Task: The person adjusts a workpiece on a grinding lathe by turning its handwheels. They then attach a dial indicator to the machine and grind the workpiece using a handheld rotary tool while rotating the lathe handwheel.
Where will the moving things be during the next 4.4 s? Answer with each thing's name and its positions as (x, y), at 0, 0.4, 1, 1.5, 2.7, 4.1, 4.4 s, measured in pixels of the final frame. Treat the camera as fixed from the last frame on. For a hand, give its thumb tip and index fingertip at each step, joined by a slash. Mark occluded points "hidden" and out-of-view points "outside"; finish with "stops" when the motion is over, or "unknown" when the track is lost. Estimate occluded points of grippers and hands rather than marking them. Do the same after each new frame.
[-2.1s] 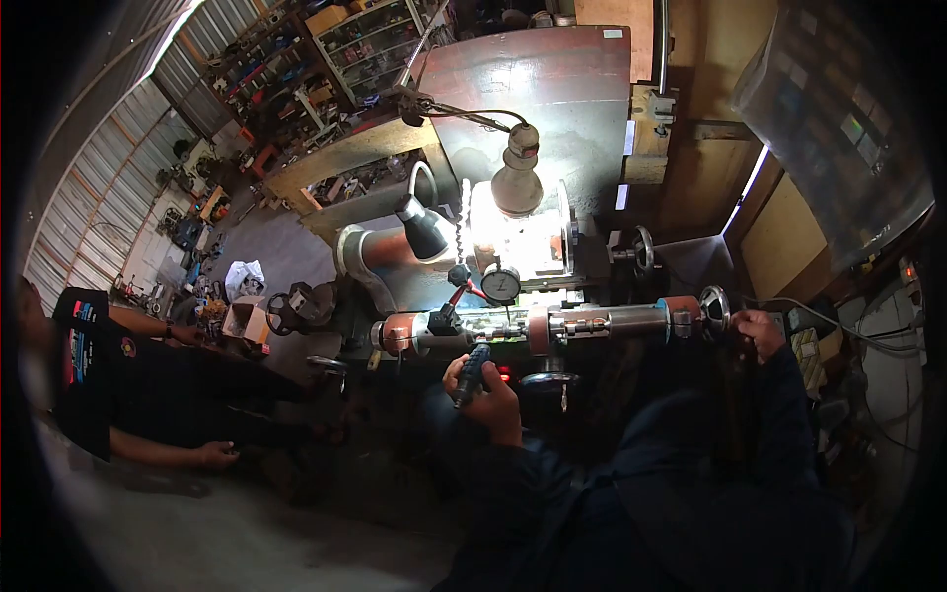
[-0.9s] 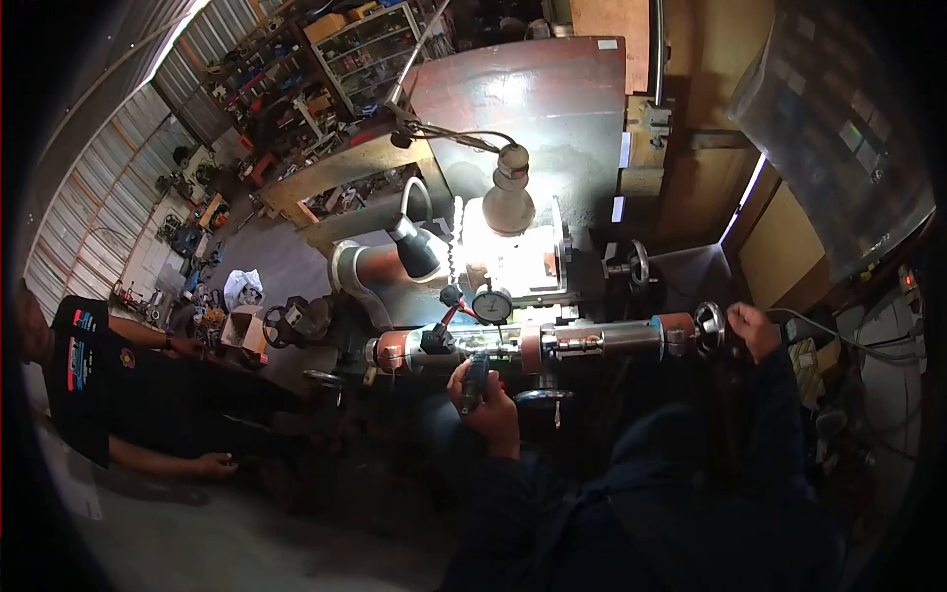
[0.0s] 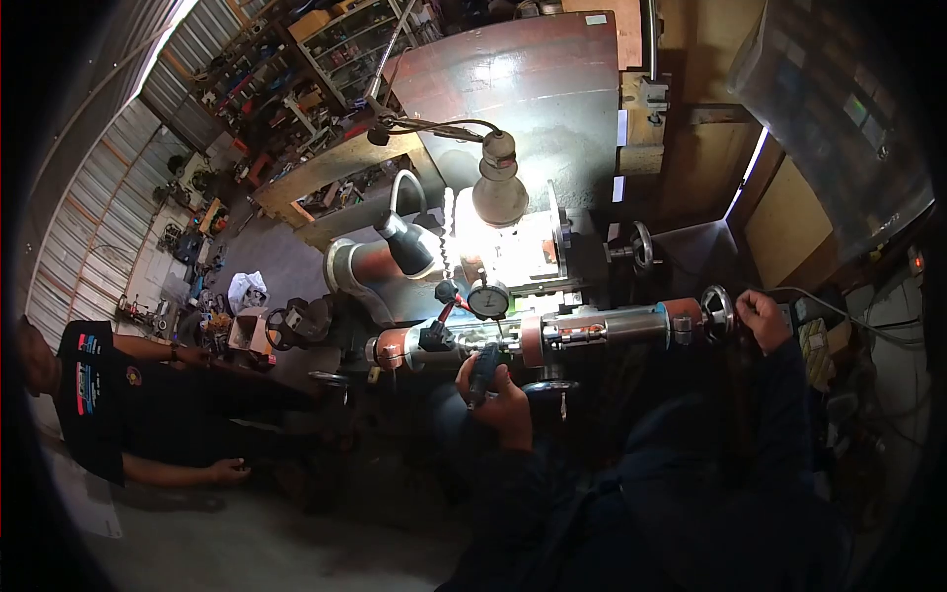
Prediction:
right hand: (737, 305)/(735, 313) (715, 290)/(713, 300) (727, 333)/(730, 339) (728, 331)/(728, 339) (717, 318)/(711, 319) (717, 316)/(709, 320) (722, 331)/(717, 332)

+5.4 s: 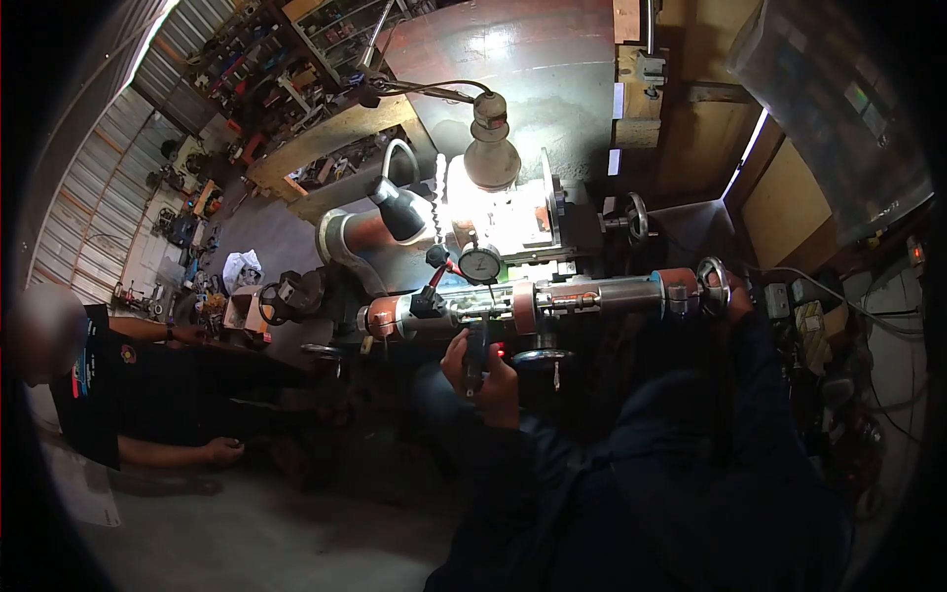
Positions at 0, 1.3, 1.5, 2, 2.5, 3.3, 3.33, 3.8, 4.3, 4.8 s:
blue handheld rotary tool: (475, 357) (450, 369) (484, 359) (541, 375) (652, 385) (701, 370) (704, 368) (710, 365) (657, 398) (567, 424)
left hand: (495, 340)/(464, 339) (472, 356)/(471, 355) (498, 345)/(473, 344) (554, 378)/(529, 355) (647, 396)/(640, 364) (690, 359)/(695, 357) (692, 357)/(697, 353) (693, 370)/(702, 356) (637, 402)/(627, 401) (554, 415)/(552, 414)
right hand: (711, 274)/(707, 277) (738, 288)/(734, 286) (718, 256)/(715, 258) (705, 302)/(710, 272) (665, 360)/(642, 370) (715, 352)/(684, 368) (719, 349)/(686, 365) (724, 350)/(708, 375) (673, 381)/(649, 404) (590, 416)/(589, 426)

